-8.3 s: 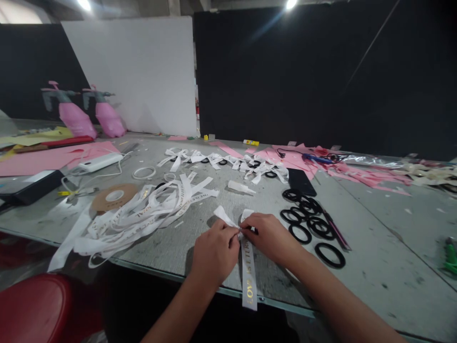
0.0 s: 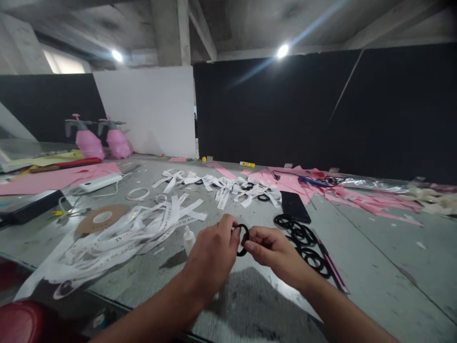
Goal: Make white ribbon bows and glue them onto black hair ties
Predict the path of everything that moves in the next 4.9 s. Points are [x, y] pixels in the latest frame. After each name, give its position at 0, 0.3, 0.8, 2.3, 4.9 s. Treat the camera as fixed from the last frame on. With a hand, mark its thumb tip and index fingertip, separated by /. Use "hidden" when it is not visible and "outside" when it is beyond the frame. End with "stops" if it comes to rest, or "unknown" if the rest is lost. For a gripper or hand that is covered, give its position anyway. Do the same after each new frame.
black hair tie: [241, 240] [242, 240] [232, 232] [238, 246] hidden
pile of white ribbon strips: [121, 238] [121, 238] [121, 238] [121, 238] [102, 223]
left hand: [237, 230]/[238, 231] [234, 231]/[239, 230] [198, 224]/[204, 227] [218, 247]/[220, 247] outside/[1, 158]
right hand: [244, 242]/[256, 255] [252, 256]/[260, 257] [266, 242]/[268, 249] [261, 251]/[269, 258] [191, 246]/[186, 244]

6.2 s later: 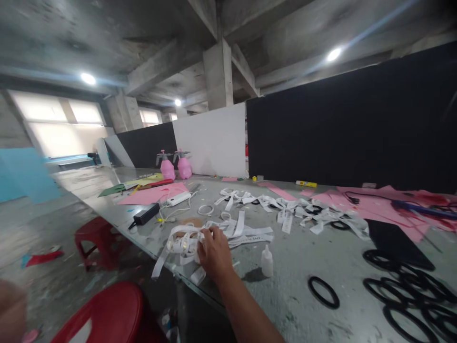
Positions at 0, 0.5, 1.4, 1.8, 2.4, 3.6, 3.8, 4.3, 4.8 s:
white ribbon strip with gold lettering: [187, 235] [274, 262] [352, 285] [341, 279] [348, 286] [330, 261] [331, 264] [314, 251] [313, 250]

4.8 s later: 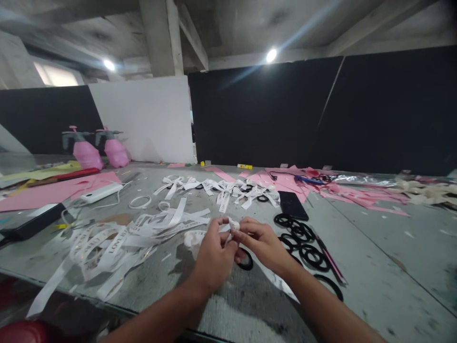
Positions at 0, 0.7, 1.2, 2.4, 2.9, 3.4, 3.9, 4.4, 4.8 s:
white ribbon strip with gold lettering: [232, 229] [239, 234] [240, 235] [240, 241] [236, 238] [240, 239] stops
left hand: [241, 235]/[230, 223] [240, 230]/[239, 237] [241, 228]/[243, 235] [246, 239]/[252, 232] [242, 230]/[244, 219] [242, 231]/[237, 220] [243, 228]/[245, 229] [244, 229]/[237, 240] [243, 231]/[239, 234]
right hand: [236, 232]/[236, 245] [241, 230]/[247, 238] [241, 233]/[252, 241] [244, 227]/[246, 226] [240, 227]/[234, 231] [242, 222]/[245, 235] [240, 225]/[240, 234] [239, 228]/[239, 232] [242, 225]/[239, 226]

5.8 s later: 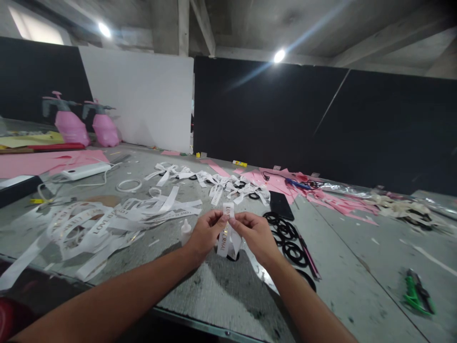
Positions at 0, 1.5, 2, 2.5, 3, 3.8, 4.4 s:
white ribbon strip with gold lettering: [227, 229] [227, 229] [248, 261] [241, 238] [237, 239] [236, 225] [231, 223]
left hand: [231, 217]/[230, 220] [232, 220]/[229, 230] [254, 278]/[247, 280] [247, 248]/[235, 254] [245, 253]/[238, 249] [240, 228]/[230, 238] [235, 224]/[232, 224]
right hand: [229, 220]/[229, 222] [240, 225]/[239, 220] [236, 235]/[232, 234] [236, 235]/[226, 225] [239, 240]/[227, 226] [235, 224]/[235, 230] [234, 227]/[232, 231]

